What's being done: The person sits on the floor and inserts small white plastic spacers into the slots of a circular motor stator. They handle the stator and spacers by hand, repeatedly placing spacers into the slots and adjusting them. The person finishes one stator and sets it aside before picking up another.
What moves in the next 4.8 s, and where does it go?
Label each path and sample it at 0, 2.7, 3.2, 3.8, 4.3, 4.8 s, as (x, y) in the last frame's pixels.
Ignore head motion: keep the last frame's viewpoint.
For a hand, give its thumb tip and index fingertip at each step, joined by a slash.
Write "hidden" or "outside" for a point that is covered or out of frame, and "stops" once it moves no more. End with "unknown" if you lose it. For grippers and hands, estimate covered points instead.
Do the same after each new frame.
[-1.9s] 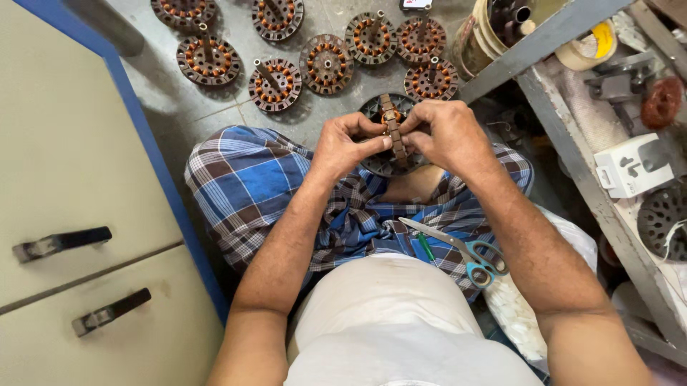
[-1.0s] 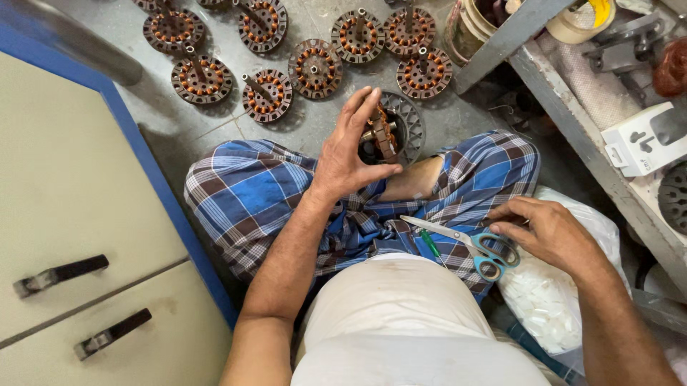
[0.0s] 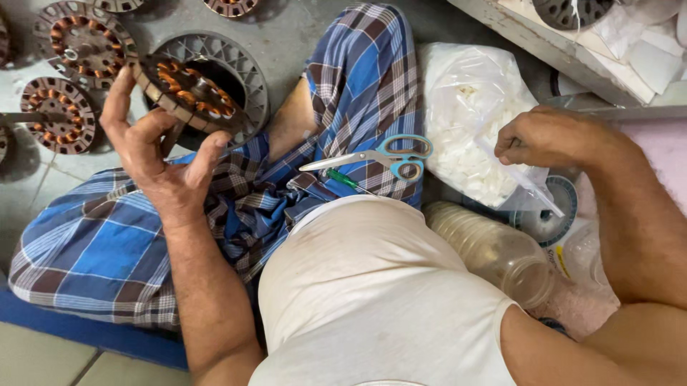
copper-wound motor stator with shaft: (191, 94) (188, 97) (188, 97) (188, 97) (175, 102) (195, 106)
left hand: (236, 133)/(177, 116) (113, 136)/(68, 116) (130, 131)/(93, 111) (156, 136)/(134, 114) (170, 138)/(178, 112) (169, 126)/(179, 110)
right hand: (509, 160)/(506, 154) (524, 173)/(520, 168) (495, 140)/(489, 134) (380, 100)/(372, 83) (382, 86)/(370, 63) (397, 78)/(380, 59)

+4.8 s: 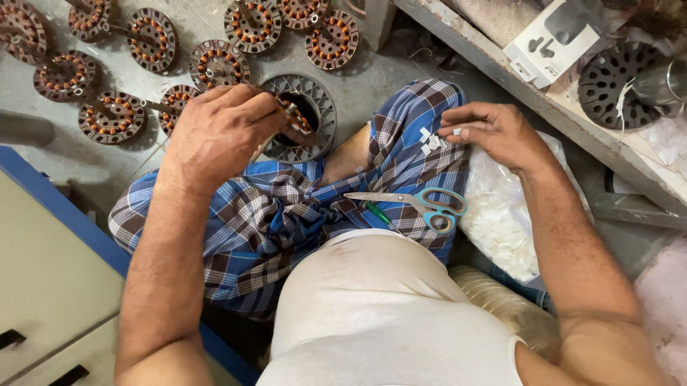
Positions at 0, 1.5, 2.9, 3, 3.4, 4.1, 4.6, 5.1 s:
copper-wound motor stator with shaft: (292, 120) (281, 124) (274, 111) (274, 111) (274, 111) (274, 111) (285, 123) (285, 121)
small white plastic spacer: (457, 132) (431, 139) (340, 158) (331, 158) (332, 168) (331, 156) hidden hidden
left hand: (270, 130)/(280, 121) (296, 136)/(269, 71) (303, 158)/(283, 129) (317, 171)/(310, 156) (326, 175)/(321, 170) (306, 158)/(301, 148) (278, 128)/(276, 88) (280, 129)/(276, 91)
right hand: (458, 134)/(447, 115) (435, 139)/(432, 110) (350, 159)/(339, 132) (344, 157)/(331, 130) (343, 164)/(333, 138) (346, 159)/(336, 153) (313, 115)/(295, 110) (308, 116)/(305, 114)

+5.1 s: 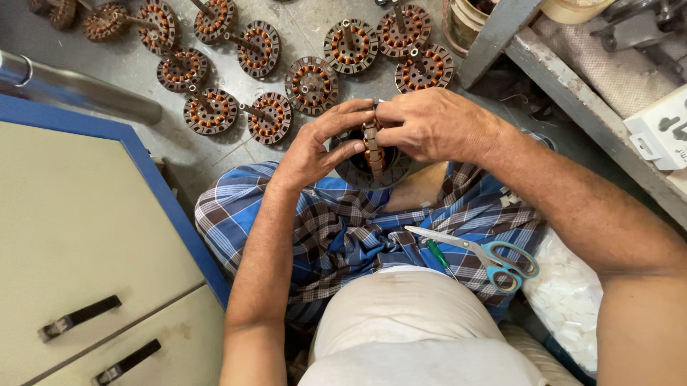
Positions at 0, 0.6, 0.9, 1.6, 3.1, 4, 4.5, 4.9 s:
left hand: (366, 148)/(372, 114) (364, 149)/(371, 115) (364, 148)/(370, 115) (366, 150)/(372, 117) (366, 157)/(371, 114) (366, 152)/(369, 111) (366, 146)/(354, 117) (364, 144)/(363, 132)
right hand: (394, 140)/(393, 139) (392, 142)/(387, 133) (390, 141)/(383, 135) (389, 143)/(379, 139) (387, 147)/(384, 138) (385, 148)/(388, 139) (385, 142)/(383, 132) (386, 139)/(382, 128)

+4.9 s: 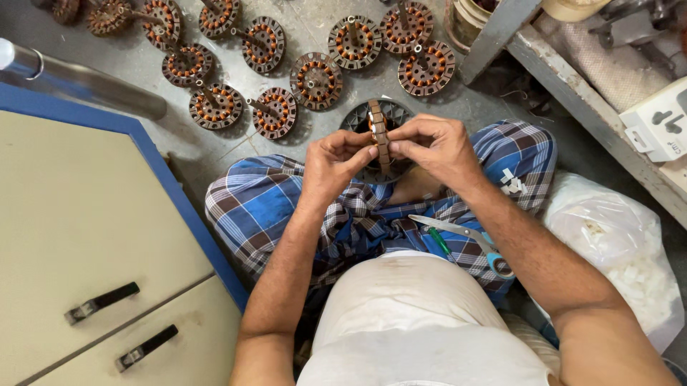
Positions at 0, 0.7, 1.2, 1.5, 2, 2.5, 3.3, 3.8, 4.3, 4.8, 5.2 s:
copper-wound motor stator with shaft: (380, 137) (373, 139) (369, 140) (369, 144) (368, 147) (366, 146) (379, 142) (369, 143) stops
small white plastic spacer: hidden hidden hidden hidden hidden hidden hidden (526, 196) (484, 183) (425, 185) (411, 203)
left hand: (374, 150)/(372, 139) (375, 151)/(373, 143) (373, 150)/(372, 140) (372, 148)/(372, 141) (372, 151)/(370, 144) (369, 174)/(369, 122) (387, 182)/(372, 102) (382, 182)/(366, 106) (383, 181)/(363, 106) (383, 165)/(367, 138) (403, 203)/(406, 198)
right hand: (395, 146)/(391, 136) (394, 148)/(389, 140) (392, 150)/(389, 143) (391, 144)/(394, 137) (392, 144)/(396, 136) (465, 143)/(467, 136) (524, 200)/(521, 181) (526, 201)/(534, 189) (494, 188)/(493, 177) (434, 192)/(435, 182) (423, 211)/(417, 205)

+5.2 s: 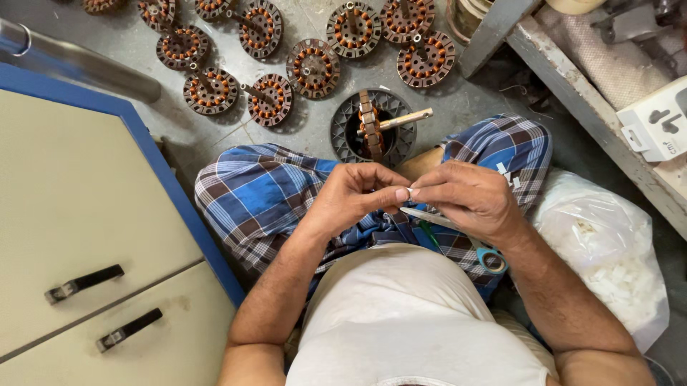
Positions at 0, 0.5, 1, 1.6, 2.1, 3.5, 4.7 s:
copper-wound motor stator with shaft: (370, 127) (370, 127) (370, 127) (383, 136) (385, 137) (389, 136) (377, 131)
small white plastic spacer: (410, 192) (408, 184) (401, 157) (387, 133) hidden hidden (386, 133)
left hand: (403, 192)/(406, 187) (401, 187)/(399, 179) (378, 147)/(376, 138) (371, 139)/(375, 101) (375, 139)/(377, 103) (378, 144)/(376, 99) (372, 138)/(371, 128)
right hand: (423, 200)/(416, 194) (415, 187)/(414, 176) (415, 161)/(409, 151) (396, 134)/(390, 126) (394, 135)/(391, 128) (394, 136)/(393, 130) (396, 131)/(394, 124)

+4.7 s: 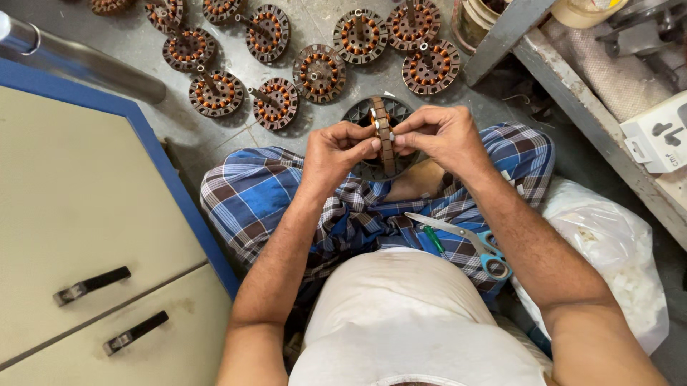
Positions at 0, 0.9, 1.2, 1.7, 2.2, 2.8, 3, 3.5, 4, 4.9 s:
left hand: (376, 142)/(376, 132) (375, 143)/(375, 134) (375, 142)/(371, 134) (365, 142)/(365, 128) (393, 190)/(383, 101) (396, 181)/(379, 91) (397, 187)/(381, 94) (387, 177)/(374, 98) (388, 185)/(372, 96) (408, 179)/(397, 110)
right hand: (401, 136)/(399, 129) (395, 142)/(393, 131) (393, 141)/(399, 122) (470, 157)/(472, 144) (500, 197)/(509, 176) (502, 198)/(509, 186) (508, 196)/(513, 182) (515, 195)/(517, 184) (519, 198)/(519, 187) (520, 192)/(520, 177)

